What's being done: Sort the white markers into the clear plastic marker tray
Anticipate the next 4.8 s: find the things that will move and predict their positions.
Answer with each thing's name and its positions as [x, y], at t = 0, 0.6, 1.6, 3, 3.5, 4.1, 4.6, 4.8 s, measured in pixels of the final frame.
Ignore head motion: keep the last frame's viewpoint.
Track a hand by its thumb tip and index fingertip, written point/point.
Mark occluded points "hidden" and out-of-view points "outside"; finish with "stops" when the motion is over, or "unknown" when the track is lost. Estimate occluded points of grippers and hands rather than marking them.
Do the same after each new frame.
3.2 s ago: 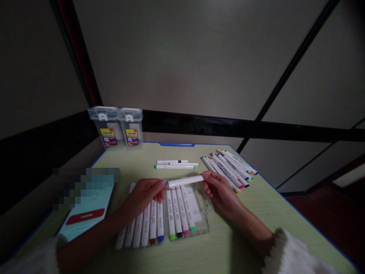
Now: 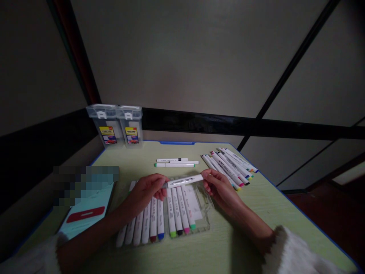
left hand: [165, 180]/[168, 188] [169, 191]/[170, 186] [168, 188]/[169, 185] [168, 186]/[168, 187] [168, 180]/[164, 199] [168, 179]/[166, 195] [166, 180]/[165, 193] [167, 183]/[164, 196]

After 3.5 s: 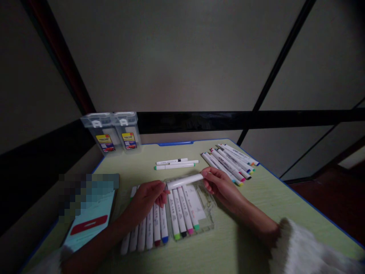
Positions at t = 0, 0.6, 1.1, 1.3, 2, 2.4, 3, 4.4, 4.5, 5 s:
left hand: [168, 183]/[165, 202] [167, 182]/[167, 198] [166, 183]/[167, 196] [168, 186]/[165, 199] [169, 192]/[171, 189] [169, 192]/[171, 188] [167, 187]/[172, 189] [167, 185]/[171, 189] [167, 186]/[171, 188] [167, 188]/[170, 189]

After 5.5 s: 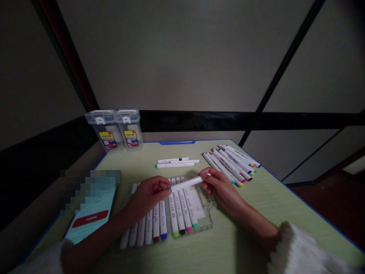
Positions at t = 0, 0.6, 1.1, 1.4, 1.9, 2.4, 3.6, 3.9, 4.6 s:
left hand: [170, 192]/[172, 188] [168, 187]/[171, 187] [168, 184]/[171, 187] [168, 186]/[171, 186] [170, 192]/[172, 187] [169, 190]/[172, 185] [166, 180]/[163, 171] [165, 178]/[162, 167] [169, 191]/[169, 172]
right hand: [200, 174]/[202, 178] [200, 174]/[202, 180] [200, 174]/[202, 180] [200, 175]/[201, 179] [200, 175]/[202, 179] [200, 176]/[202, 180] [196, 186]/[195, 186] [194, 191]/[193, 187] [194, 198]/[183, 179]

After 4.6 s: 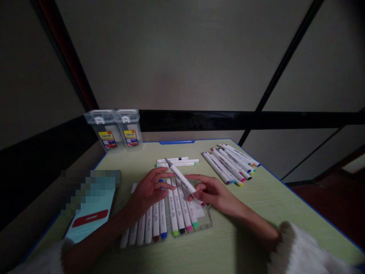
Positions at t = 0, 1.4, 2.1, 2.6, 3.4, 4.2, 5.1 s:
white marker with red end and grey tip: [183, 179] [196, 201] stops
left hand: [169, 190]/[168, 171] [172, 205]/[182, 198] [173, 205]/[181, 198] [173, 204]/[181, 199] stops
right hand: [193, 197]/[183, 178] [199, 203]/[194, 199] [192, 201]/[205, 197] [190, 199]/[205, 196] [192, 207]/[208, 199] [193, 202]/[199, 204] [192, 199]/[201, 208]

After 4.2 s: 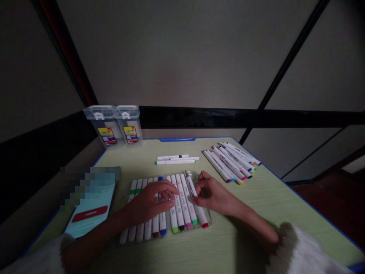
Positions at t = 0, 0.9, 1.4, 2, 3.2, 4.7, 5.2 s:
white marker with red end and grey tip: [196, 198] [195, 196] [194, 195] [194, 193] [202, 175] [222, 166] [224, 167]
right hand: [193, 200]/[199, 202] [192, 197]/[201, 205] [191, 196]/[200, 204] [191, 194]/[198, 201] [202, 175]/[205, 180] [216, 170]/[219, 172] [202, 169]/[195, 165]

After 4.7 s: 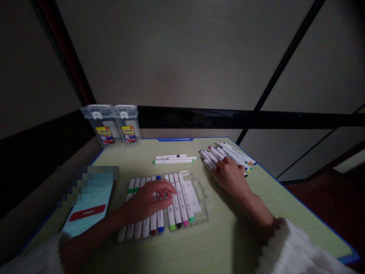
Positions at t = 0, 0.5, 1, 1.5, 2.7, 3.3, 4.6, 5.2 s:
white marker with green ends: [173, 161] [173, 161] [174, 161] [179, 163] [186, 156] [183, 172] [180, 176] [182, 173]
left hand: [171, 200]/[177, 197] [171, 200]/[177, 196] [171, 200]/[176, 197] [171, 199]/[177, 196] [171, 194]/[175, 191] [166, 180]/[167, 172] [163, 175]/[172, 183] [161, 174]/[167, 184]
right hand: [214, 169]/[216, 171] [199, 168]/[192, 164] [196, 171]/[189, 163] [198, 169]/[194, 168] [202, 163]/[202, 164] [205, 157]/[206, 165] [204, 161]/[199, 167] [208, 158]/[199, 165]

